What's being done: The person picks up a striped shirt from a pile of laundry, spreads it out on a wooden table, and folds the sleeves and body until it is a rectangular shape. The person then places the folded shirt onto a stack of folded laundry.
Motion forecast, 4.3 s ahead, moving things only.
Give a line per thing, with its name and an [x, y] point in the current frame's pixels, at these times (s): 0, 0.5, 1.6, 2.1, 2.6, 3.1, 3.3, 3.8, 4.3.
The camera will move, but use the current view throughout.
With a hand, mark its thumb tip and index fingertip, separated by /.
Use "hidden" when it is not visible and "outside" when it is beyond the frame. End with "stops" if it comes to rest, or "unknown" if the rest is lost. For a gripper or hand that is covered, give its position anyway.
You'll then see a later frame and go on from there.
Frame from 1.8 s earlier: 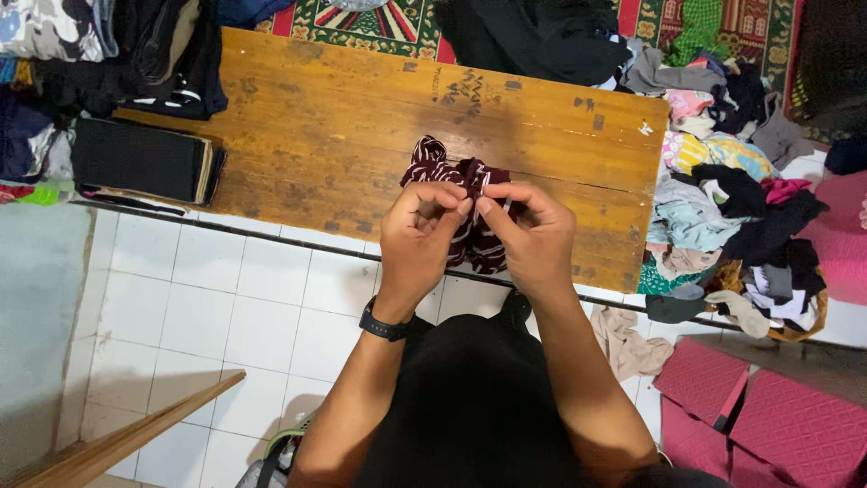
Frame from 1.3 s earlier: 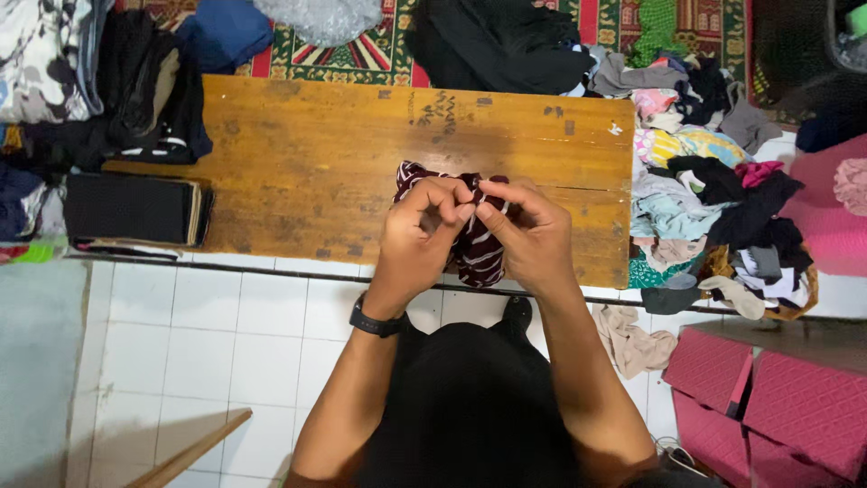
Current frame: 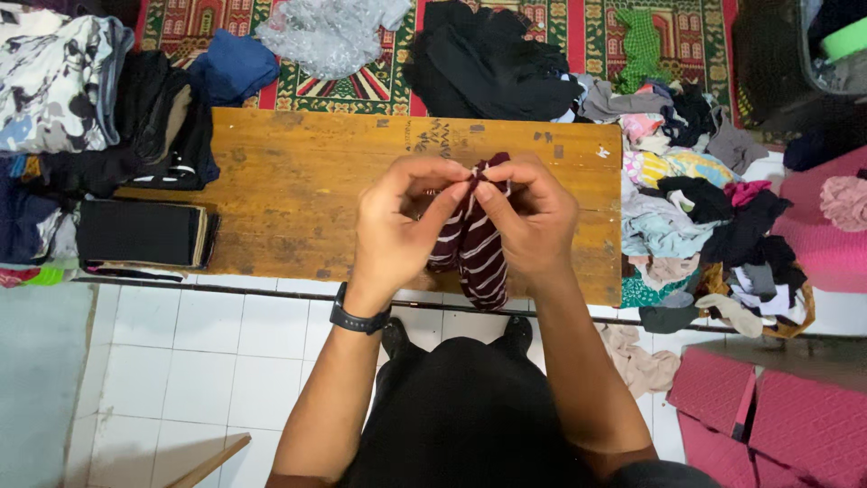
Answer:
maroon and white striped shirt: [477, 237] [474, 218] [461, 208] [441, 215] [442, 228] [448, 232] [447, 233] [449, 239] [443, 246]
left hand: [459, 186]/[454, 168] [458, 196]/[447, 180] [444, 187]/[446, 150] [433, 209]/[418, 146] [430, 213]/[421, 156] [441, 213]/[442, 173] [436, 206]/[436, 170] [438, 206]/[412, 200] [430, 217]/[425, 202]
right hand: [482, 188]/[488, 176] [478, 142]/[470, 125] [476, 194]/[482, 180] [461, 199]/[455, 188] [451, 198]/[455, 189] [456, 211]/[453, 189] [459, 207]/[456, 187] [457, 206]/[458, 190] [450, 221]/[447, 174]

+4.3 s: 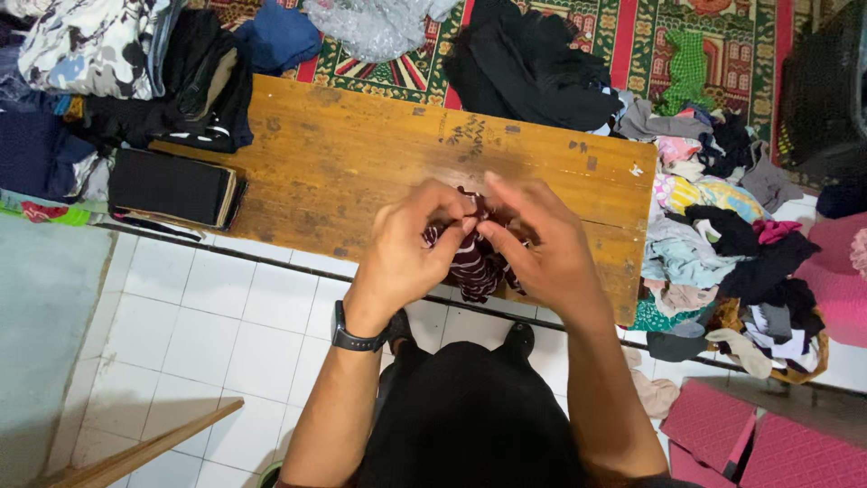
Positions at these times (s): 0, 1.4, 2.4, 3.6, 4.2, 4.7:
maroon and white striped shirt: [471, 251] [471, 246] [529, 252] [488, 240] [489, 232] [491, 240]
left hand: [463, 220]/[459, 205] [460, 204]/[443, 246] [528, 208]/[516, 218] [459, 199]/[469, 202] [473, 227]/[469, 196] [487, 249]/[477, 218]
right hand: [482, 228]/[487, 180] [474, 207]/[483, 198] [551, 195]/[562, 191] [523, 219]/[519, 215] [510, 228]/[510, 212] [513, 227]/[510, 217]

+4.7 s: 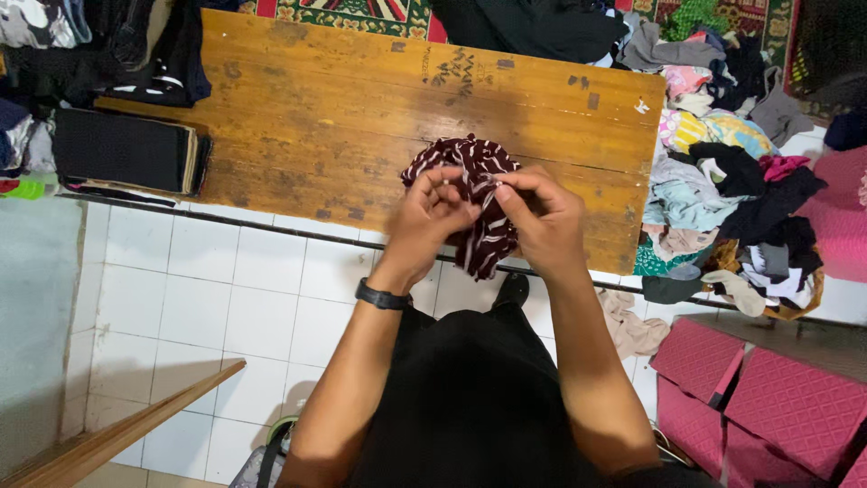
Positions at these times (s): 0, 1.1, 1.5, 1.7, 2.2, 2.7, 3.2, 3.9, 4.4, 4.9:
maroon and white striped shirt: [477, 203] [477, 233] [497, 244] [500, 249] [509, 249] [503, 240] [510, 240] [511, 219] [478, 200] [475, 206]
left hand: [473, 211]/[460, 176] [472, 157]/[475, 172] [508, 173]/[504, 182] [522, 176]/[511, 185] [526, 187]/[523, 183] [525, 190]/[515, 184] [530, 198]/[525, 191] [528, 203]/[519, 179] [465, 146]/[465, 149] [404, 198]/[401, 162]
right hand: [500, 190]/[497, 178] [515, 195]/[526, 188] [516, 201]/[528, 194] [525, 199]/[540, 194] [524, 205]/[526, 194] [527, 197]/[551, 181] [521, 197]/[526, 184] [537, 186]/[551, 182] [507, 186]/[502, 172] [571, 188]/[551, 158]

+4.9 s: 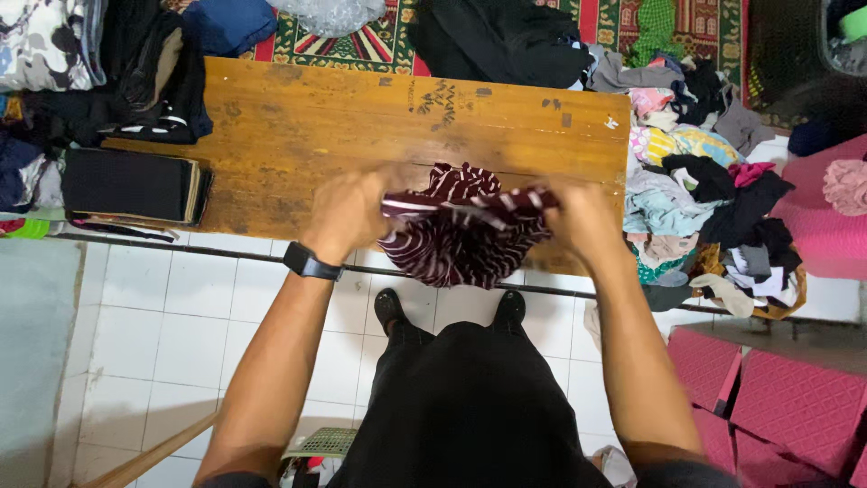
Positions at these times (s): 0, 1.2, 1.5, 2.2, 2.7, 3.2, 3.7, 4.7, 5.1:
maroon and white striped shirt: [463, 228] [492, 83] [450, 31] [227, 184] [239, 164] [256, 157] [184, 98] [405, 164] [423, 153]
left hand: [397, 222]/[393, 190] [223, 12]/outside [149, 47]/[141, 49] [119, 196]/[121, 167] [117, 160]/[152, 186] [12, 135]/[99, 152] outside [506, 312]/[499, 296] [393, 211]/[379, 200]
right hand: [552, 209]/[530, 182] outside outside outside [281, 161]/[267, 132] [337, 57]/[335, 52] outside [519, 89]/[519, 92] [513, 185]/[526, 163]

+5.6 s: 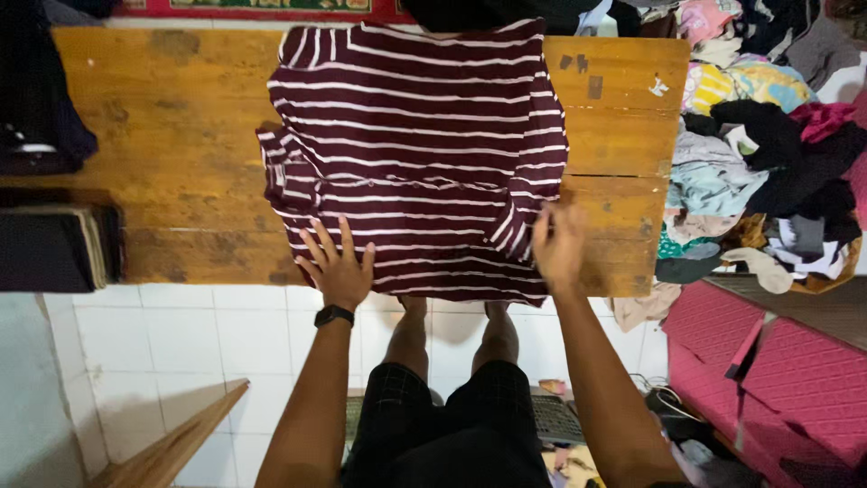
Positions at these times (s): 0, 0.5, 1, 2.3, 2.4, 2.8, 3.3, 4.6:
maroon and white striped shirt: [417, 163] [417, 164] [403, 159] [409, 159] [407, 158] [407, 148] [422, 148] [415, 135]
left hand: [372, 246]/[341, 218] [384, 246]/[346, 218] [379, 252]/[340, 225] [370, 246]/[333, 215] [365, 245]/[329, 214] [356, 226]/[324, 197] [308, 176]/[286, 168] [345, 114]/[306, 80]
right hand: [545, 213]/[550, 203] [497, 164]/[500, 170] [525, 165]/[534, 164] [517, 237]/[549, 216] [517, 241]/[551, 221] [427, 238]/[440, 205] [506, 236]/[534, 208] [459, 129]/[485, 95]

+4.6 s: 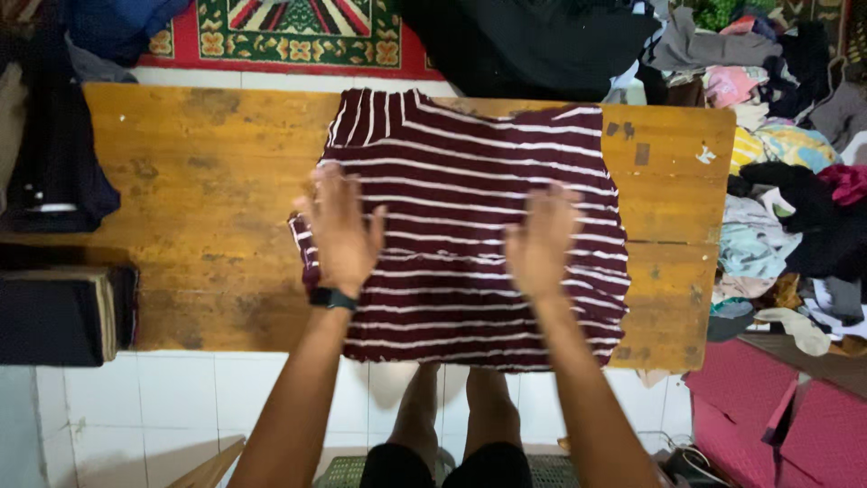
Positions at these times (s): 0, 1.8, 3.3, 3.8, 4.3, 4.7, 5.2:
maroon and white striped shirt: [463, 230] [454, 232] [485, 257] [481, 235] [472, 217] [460, 240] [457, 229]
left hand: [386, 207]/[345, 171] [410, 262]/[394, 227] [377, 332]/[346, 312] [384, 334]/[390, 328] [352, 275]/[345, 278] [317, 308]/[308, 309] [411, 314]/[394, 296]
right hand: [511, 222]/[542, 190] [473, 325]/[466, 294] [634, 302]/[631, 289] [614, 284]/[640, 262] [617, 290]/[631, 273] [619, 305]/[624, 291] [464, 303]/[476, 283]

